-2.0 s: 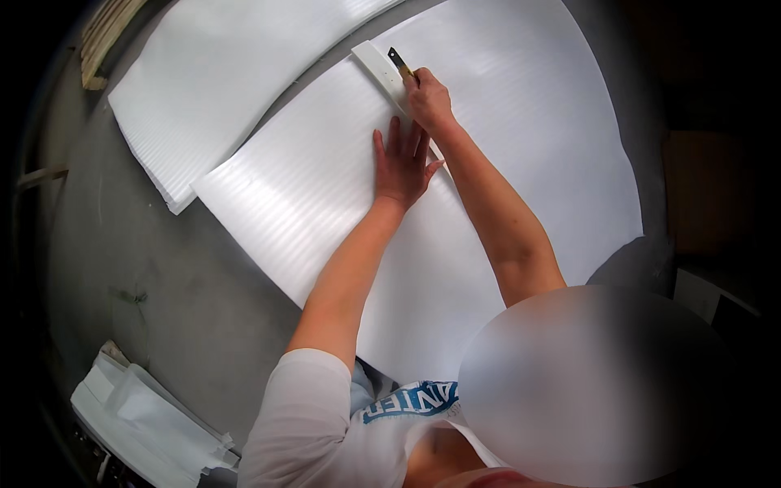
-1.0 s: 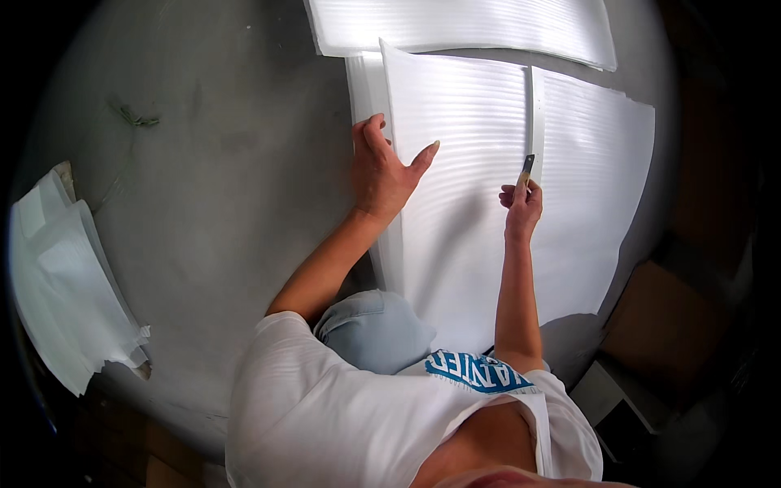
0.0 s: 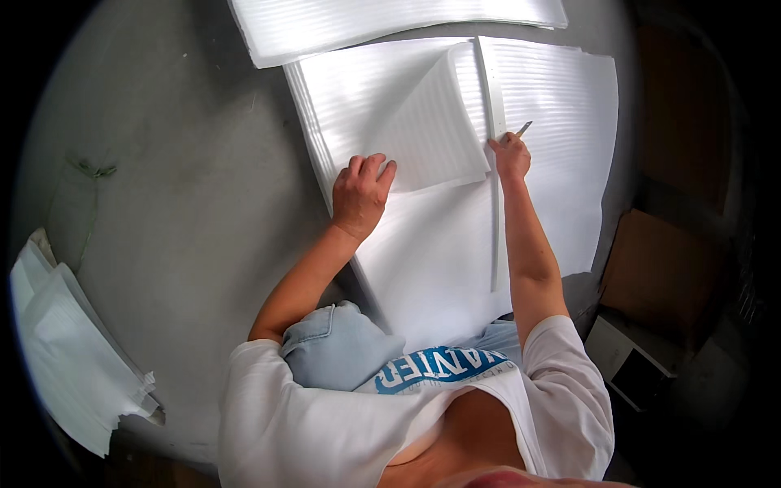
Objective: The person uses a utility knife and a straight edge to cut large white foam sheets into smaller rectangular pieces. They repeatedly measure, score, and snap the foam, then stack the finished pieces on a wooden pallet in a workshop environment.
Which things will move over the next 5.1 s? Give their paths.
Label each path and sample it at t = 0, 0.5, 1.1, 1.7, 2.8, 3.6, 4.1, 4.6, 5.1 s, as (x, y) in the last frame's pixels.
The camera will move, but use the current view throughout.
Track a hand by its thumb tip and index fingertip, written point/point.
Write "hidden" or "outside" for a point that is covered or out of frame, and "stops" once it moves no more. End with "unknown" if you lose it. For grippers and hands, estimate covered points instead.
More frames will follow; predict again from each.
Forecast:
utility knife with yellow handle: (521, 132) (523, 126) (518, 141) (510, 137) (616, 244) (577, 168) (506, 142) (506, 141) (567, 167)
long white straight edge: (498, 152) (498, 265) (491, 141) (486, 136) (631, 223) (560, 153) (478, 142) (472, 139) (429, 166)
white foam sheet: (427, 177) (477, 170) (427, 177) (453, 187) (539, 198) outside outside outside outside
left hand: (376, 178)/(389, 166) (431, 204)/(450, 201) (363, 196)/(354, 184) (392, 224)/(414, 192) (456, 236)/(493, 231) unknown
right hand: (492, 141)/(504, 138) (488, 141)/(499, 136) (486, 152)/(503, 146) (484, 150)/(494, 146) (604, 236)/(608, 238) (549, 170)/(564, 167) (480, 156)/(495, 149) (477, 159)/(493, 152) (553, 180)/(558, 173)

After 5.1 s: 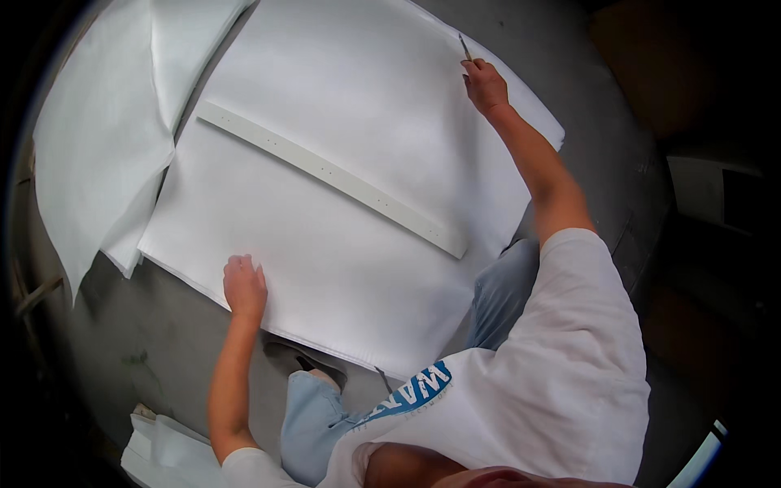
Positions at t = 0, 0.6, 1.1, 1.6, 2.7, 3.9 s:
utility knife with yellow handle: (466, 50) (409, 51) (290, 50) outside (385, 108) (323, 224)
long white straight edge: (332, 174) (332, 174) (332, 174) (332, 174) (239, 236) (227, 234)
white foam sheet: (390, 110) (341, 133) (232, 129) (111, 90) (326, 174) (307, 181)
stack of white foam sheets: (348, 189) (300, 189) (216, 186) (130, 161) (328, 169) (328, 169)
left hand: (262, 270)/(252, 258) (241, 301)/(233, 324) (167, 292)/(177, 308) (101, 312)/(108, 331) (271, 237)/(253, 256) (265, 232)/(264, 232)
right hand: (463, 76)/(463, 65) (401, 72)/(417, 70) (280, 64)/(292, 61) (162, 14)/(169, 3) (380, 133)/(384, 129) (328, 249)/(325, 241)

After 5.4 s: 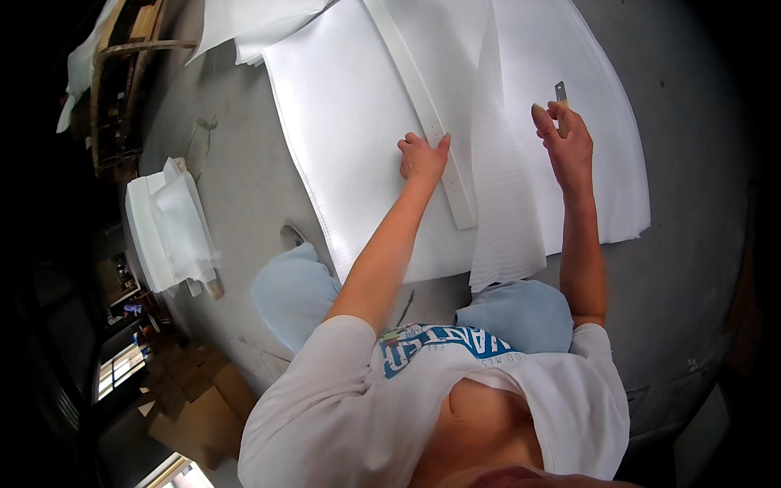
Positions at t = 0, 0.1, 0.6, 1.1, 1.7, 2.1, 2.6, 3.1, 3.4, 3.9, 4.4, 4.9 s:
utility knife with yellow handle: (561, 100) (551, 101) (518, 100) (487, 101) (536, 28) (539, 35) (545, 33) (421, 63) (385, 87) hidden hidden hidden
long white straight edge: (430, 116) (423, 114) (394, 120) (336, 35) (336, 35) (336, 35) hidden hidden hidden hidden hidden hidden
white foam sheet: (519, 140) (519, 141) (530, 119) (478, 116) (432, 134) (398, 158) (387, 158) (370, 155) (375, 153) (402, 217) (383, 232) (389, 235)
left hand: (443, 136)/(414, 140) (447, 139)/(419, 143) (422, 149)/(398, 154) (498, 34)/(462, 29) (371, 84)/(371, 87) (327, 138)/(319, 127) (313, 164)/(309, 145) (306, 168)/(300, 153) (306, 171)/(301, 155) (310, 165)/(299, 151) (313, 215)/(314, 211) (326, 227)/(330, 226)
right hand: (532, 106)/(546, 109) (522, 114)/(541, 115) (531, 134)/(535, 125) (482, 138)/(483, 115) (549, 56)/(536, 37) (549, 57)/(537, 39) (550, 61)/(544, 42) (439, 81)/(430, 75) (404, 108)/(390, 100) (403, 157)/(392, 139) (405, 168)/(390, 148) (414, 156)/(411, 133)

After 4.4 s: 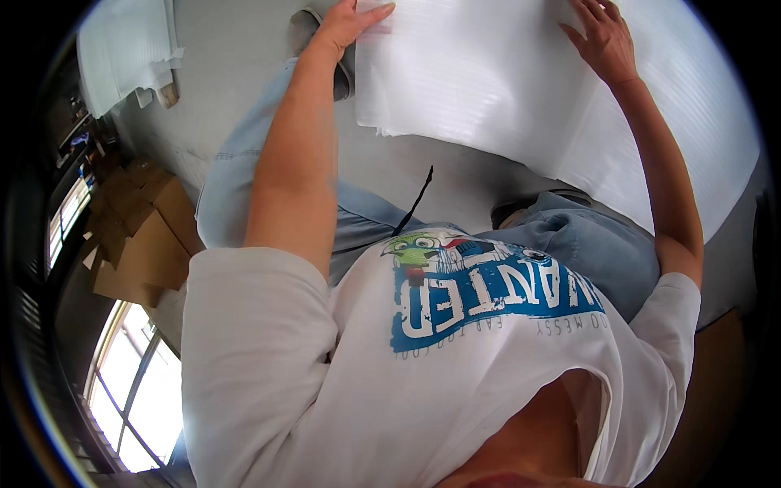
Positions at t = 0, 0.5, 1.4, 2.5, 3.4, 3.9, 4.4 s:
utility knife with yellow handle: hidden hidden (598, 59) (554, 194) (529, 185) (536, 170) (576, 218)
white foam sheet: (470, 67) (472, 72) (466, 75) (434, 15) outside outside outside
left hand: (380, 2)/outside (397, 25)/(396, 26) (388, 59)/(376, 47) (499, 108)/(484, 105) (498, 109)/(473, 104) (505, 121)/(476, 105) (499, 128)/(471, 110)
right hand: (569, 28)/outside (589, 27)/(609, 9) (587, 84)/(589, 66) (555, 206)/(549, 201) (529, 187)/(525, 189) (534, 174)/(522, 176) (582, 221)/(572, 228)

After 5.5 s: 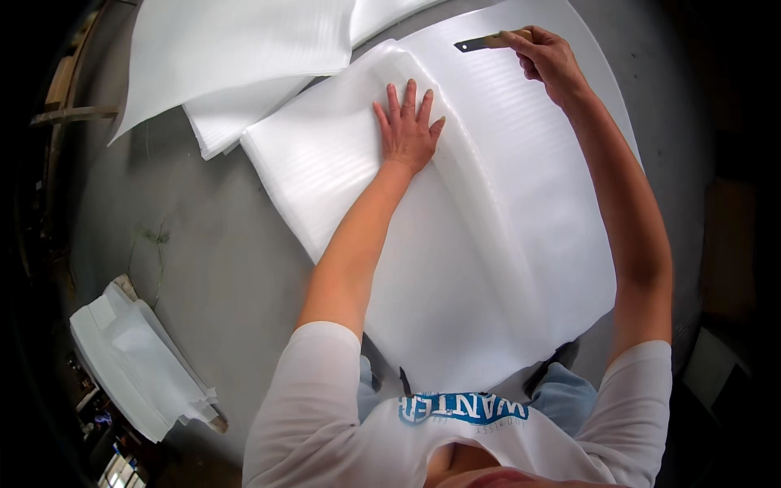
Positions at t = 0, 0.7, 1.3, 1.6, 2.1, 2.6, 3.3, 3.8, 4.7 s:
utility knife with yellow handle: (488, 41) (378, 33) (403, 43) (422, 44) hidden hidden (426, 35) (401, 39) (511, 21)
left hand: (441, 120)/(430, 91) (454, 127)/(431, 98) (447, 126)/(419, 96) (450, 127)/(420, 96) (449, 124)/(421, 98) (376, 145)/(356, 116) (332, 151)/(316, 127) (336, 156)/(325, 129) (339, 158)/(329, 128)
right hand: (509, 40)/(516, 47) (372, 15)/(369, 20) (397, 43)/(388, 44) (403, 35)/(405, 41) (390, 38)/(402, 41) (400, 36)/(405, 38) (421, 31)/(415, 29) (410, 37)/(396, 35) (523, 7)/(521, 7)

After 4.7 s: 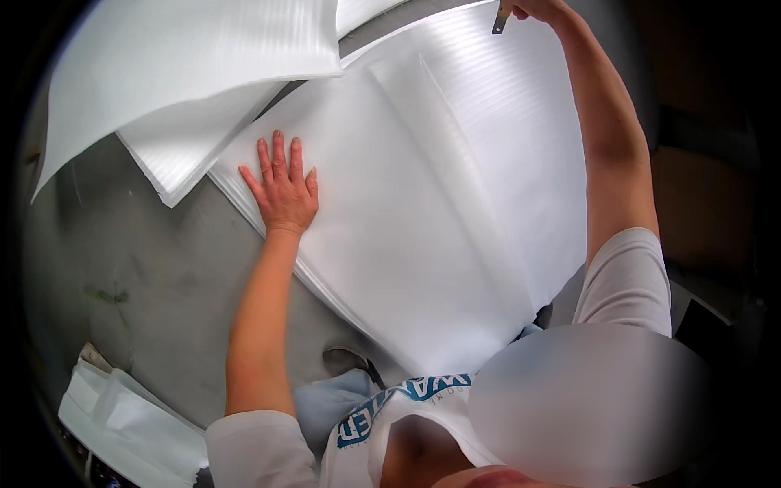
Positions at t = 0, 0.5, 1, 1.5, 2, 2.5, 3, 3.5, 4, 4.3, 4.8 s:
utility knife with yellow handle: (502, 17) (514, 180) (421, 286) (360, 309) (479, 258) (579, 165) (655, 198) (559, 202) (484, 146) (492, 161) (485, 249)
long white straight edge: hidden hidden hidden hidden hidden (441, 218) (441, 218) (441, 218) (441, 218) (434, 197) (438, 208)
white foam sheet: (384, 220) (384, 220) (384, 220) (391, 238) (441, 267) (464, 222) (499, 163) stops
left hand: (313, 169)/(300, 136) (299, 184)/(268, 165) (356, 287)/(359, 285) (324, 321)/(321, 315) (371, 302)/(359, 289) (403, 279)/(401, 263) (558, 288)/(561, 262) (537, 269)/(547, 255) (406, 152)/(369, 144) (418, 129)/(372, 130) (401, 114)/(362, 118)
right hand: (519, 6)/(514, 4) (527, 187)/(526, 182) (425, 298)/(431, 299) (378, 301)/(377, 297) (477, 278)/(476, 275) (570, 175)/(568, 177) (652, 201)/(643, 196) (562, 209)/(555, 215) (490, 157)/(482, 166) (492, 173)/(486, 179) (471, 270)/(490, 259)

